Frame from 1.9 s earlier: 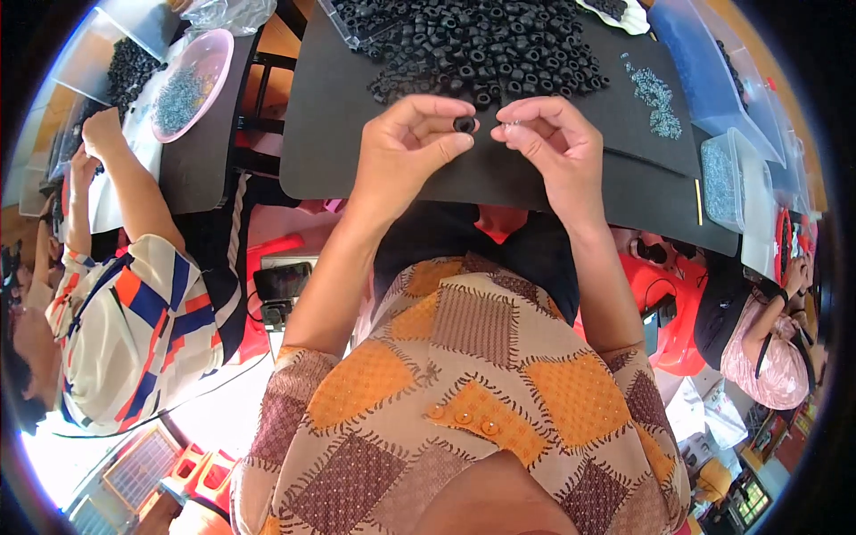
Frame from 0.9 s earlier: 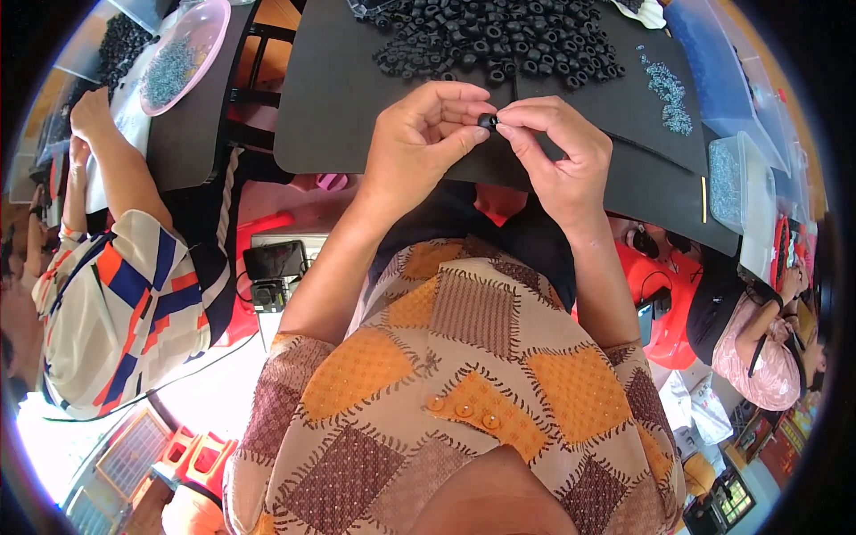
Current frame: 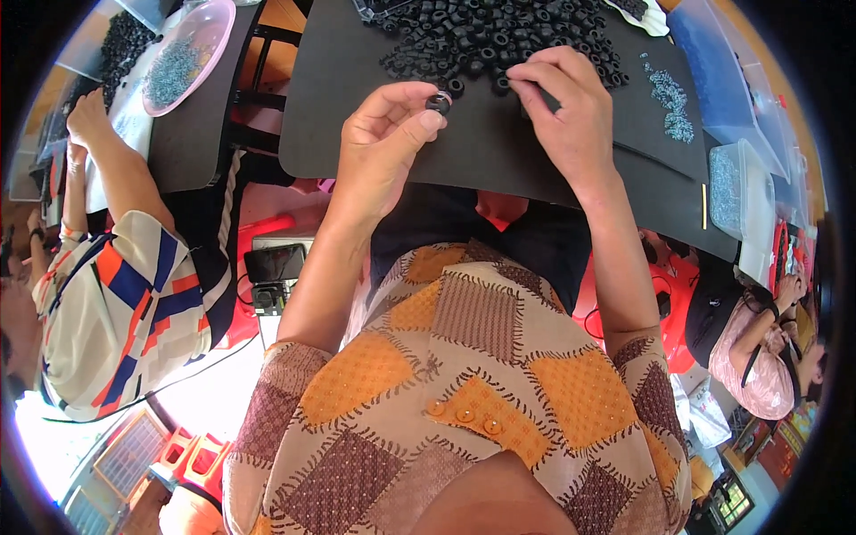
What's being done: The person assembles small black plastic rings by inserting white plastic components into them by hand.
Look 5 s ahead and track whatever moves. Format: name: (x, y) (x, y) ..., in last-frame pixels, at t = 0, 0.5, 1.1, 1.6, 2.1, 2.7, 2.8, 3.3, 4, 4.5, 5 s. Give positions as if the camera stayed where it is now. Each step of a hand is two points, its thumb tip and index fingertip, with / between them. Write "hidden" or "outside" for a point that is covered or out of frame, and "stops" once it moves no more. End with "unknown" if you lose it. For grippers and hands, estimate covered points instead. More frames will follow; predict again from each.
black plastic ring: (437, 103) (413, 108) (425, 110) (423, 110) (431, 118) (437, 117) (437, 116) (446, 114) (476, 124) (463, 123) (465, 116)
small silvery spring: (444, 96) (419, 100) (430, 104) (429, 105) (437, 112) (441, 113) (442, 113) (450, 106) (480, 120) (466, 119) (469, 113)
left hand: (434, 121)/(431, 92) (415, 121)/(409, 95) (422, 122)/(418, 101) (422, 122)/(419, 101) (430, 130)/(429, 106) unknown
right hand: (518, 81)/(519, 73) (510, 30)/(512, 23) (602, 21)/(596, 14) (614, 23)/(603, 17) (615, 16)/(618, 7) (615, 16)/(609, 6) (613, 15)/(610, 8) (599, 53)/(601, 49) (516, 115)/(514, 105) (589, 107)/(587, 99) (570, 84)/(570, 70)

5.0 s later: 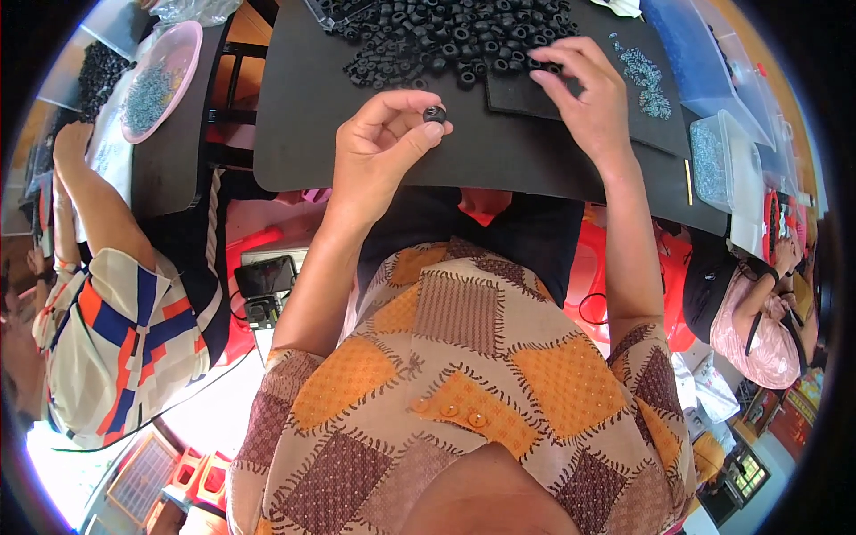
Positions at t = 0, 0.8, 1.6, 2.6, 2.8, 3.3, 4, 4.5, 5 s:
black plastic ring: (433, 115) (443, 114) (454, 118) (382, 109) (365, 104) (370, 103) (390, 111) (456, 114) (463, 127)
small silvery spring: (437, 111) (444, 110) (457, 113) (384, 105) (368, 100) (373, 99) (393, 108) (461, 113) (474, 126)
small black plastic plug: hidden hidden hidden hidden hidden hidden (421, 86) (490, 116) (481, 127)
black plastic ring: (551, 68) (528, 60) (467, 104) (465, 95) (467, 83) hidden hidden hidden hidden
left hand: (437, 130)/(434, 102) (442, 126)/(439, 102) (451, 133)/(445, 103) (388, 123)/(381, 96) (364, 117)/(355, 92) (367, 118)/(358, 90) (387, 121)/(380, 93) (450, 132)/(449, 98) (464, 142)/(463, 112)
right hand: (544, 70)/(542, 54) (537, 75)/(523, 48) (477, 118)/(463, 93) (471, 103)/(466, 88) (466, 90)/(463, 74) (405, 96)/(409, 74) (435, 97)/(435, 87) (491, 127)/(491, 110) (486, 136)/(489, 123)

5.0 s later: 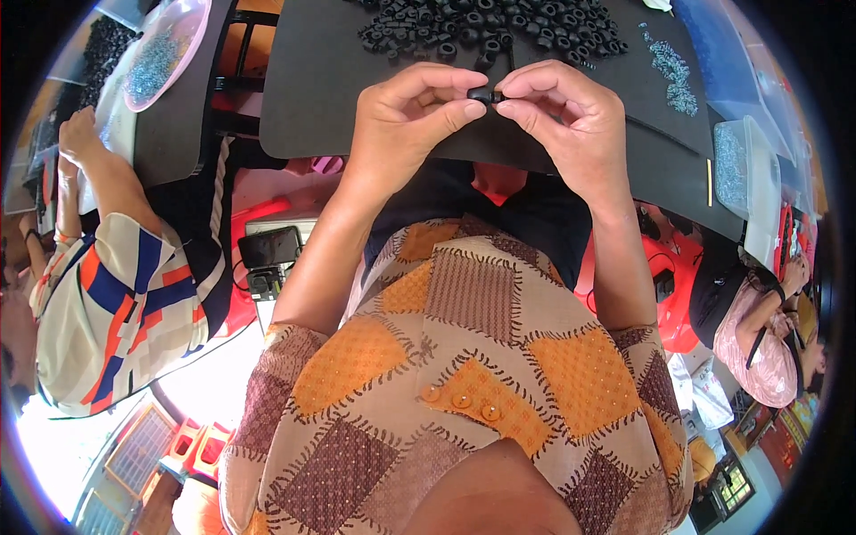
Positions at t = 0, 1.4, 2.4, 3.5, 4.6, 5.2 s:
black plastic ring: (479, 95) (473, 89) (461, 92) (459, 93) hidden (477, 93)
left hand: (479, 110)/(480, 80) (467, 99)/(472, 73) (453, 99)/(456, 78) (458, 105)/(450, 86) (461, 97)/(453, 80) (471, 104)/(466, 87)
right hand: (502, 106)/(506, 92) (484, 105)/(489, 88) (474, 100)/(479, 79) outside/(546, 61) (454, 63)/(464, 96) (498, 98)/(495, 75)

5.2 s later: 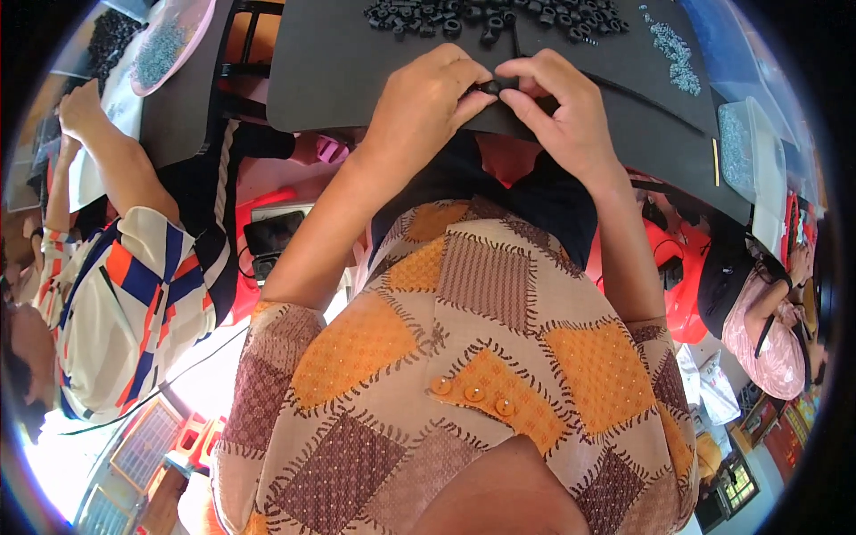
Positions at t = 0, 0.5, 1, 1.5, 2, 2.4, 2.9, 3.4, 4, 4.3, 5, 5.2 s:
black plastic ring: (490, 87) (496, 64) (392, 15) (403, 38) (447, 58) (445, 72) (470, 63) (442, 72) (480, 106) (482, 105) (461, 91) (459, 89)
small silvery spring: hidden hidden (479, 55) hidden hidden hidden (474, 62) (446, 72) (487, 106) hidden hidden hidden
small black plastic plug: hidden hidden (459, 95) (459, 95) (459, 95) (459, 95) (459, 95) (480, 101) (505, 108) (497, 104) (470, 89) hidden
left hand: (484, 97)/(480, 81) (496, 73)/(492, 57) (379, 21)/(406, 16) (380, 44)/(420, 38) (430, 69)/(446, 55) (427, 79)/(436, 54) (445, 69)/(458, 51) (424, 84)/(434, 59) (465, 118)/(471, 90) (470, 115)/(472, 88) (455, 101)/(458, 80) (453, 100)/(458, 78)
right hand: (510, 92)/(507, 70) (528, 80)/(527, 61) (517, 74)/(513, 62) (485, 56)/(483, 48) (460, 71)/(447, 43) (461, 74)/(459, 57) (489, 69)/(490, 58) (496, 116)/(491, 95) (513, 119)/(511, 101) (503, 115)/(506, 101) (470, 99)/(475, 90) (468, 98)/(475, 85)

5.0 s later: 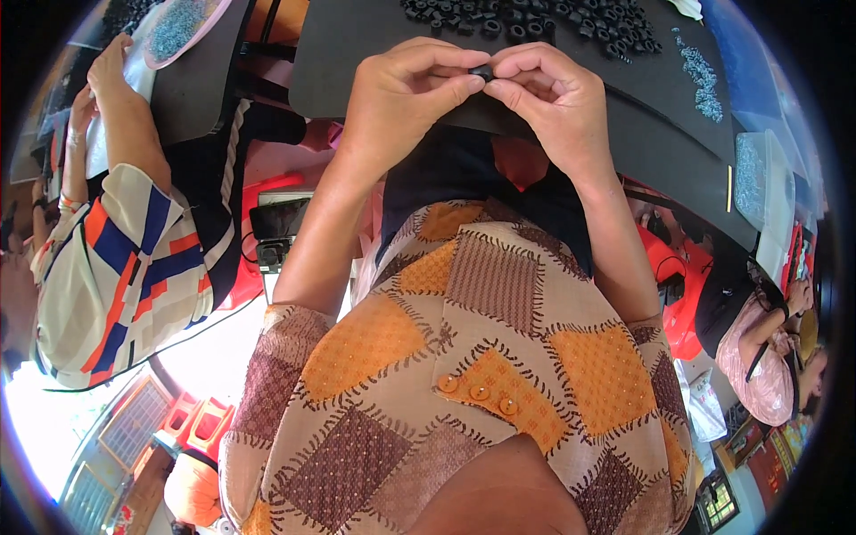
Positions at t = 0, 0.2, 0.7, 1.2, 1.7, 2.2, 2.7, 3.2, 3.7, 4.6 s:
black plastic ring: (481, 72) (480, 71) (474, 79) (484, 80) (493, 82) (495, 63) (611, 87) hidden hidden hidden
left hand: (475, 81)/(480, 61) (472, 81)/(479, 58) (472, 88)/(471, 55) (481, 87)/(478, 68) (482, 92)/(477, 76) (490, 81)/(485, 63) (498, 87)/(503, 76) (491, 88)/(501, 73) (499, 81)/(506, 69) (601, 72)/(602, 56)
right hand: (491, 82)/(497, 74) (488, 81)/(497, 68) (488, 85)/(493, 73) (494, 79)/(502, 74) (604, 19)/(567, 64) (635, 34)/(621, 52) (615, 97)/(623, 73) unknown

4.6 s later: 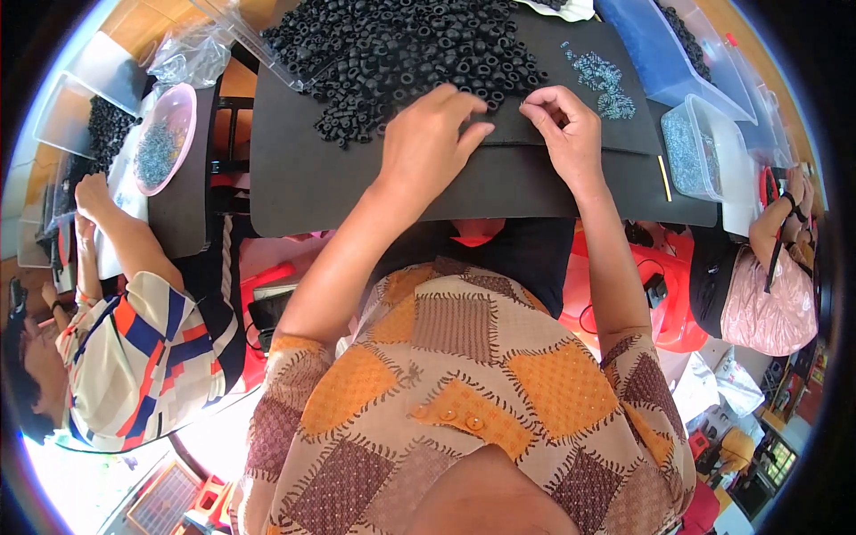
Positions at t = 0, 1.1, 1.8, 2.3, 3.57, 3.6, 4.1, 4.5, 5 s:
small silvery spring: hidden (562, 84) (507, 124) (452, 151) (338, 160) (340, 160) (390, 164) (425, 157) (432, 158)
black plastic ring: hidden hidden (442, 144) (432, 155) (336, 162) (338, 163) (389, 163) (422, 159) (426, 159)
small black plastic plug: hidden hidden hidden hidden hidden hidden (428, 146) (456, 155) (439, 158)
left hand: (483, 130)/(480, 115) (519, 100)/(522, 79) (432, 156)/(439, 126) (433, 171)/(427, 144) (338, 174)/(326, 154) (341, 174)/(329, 155) (388, 179)/(383, 154) (422, 173)/(416, 147) (420, 169)/(421, 147)
right hand: (524, 107)/(529, 105) (563, 90)/(566, 82) (513, 129)/(514, 121) (464, 154)/(463, 144) (380, 136)/(374, 123) (377, 137)/(372, 124) (432, 157)/(420, 135) (457, 161)/(454, 146) (448, 165)/(444, 155)

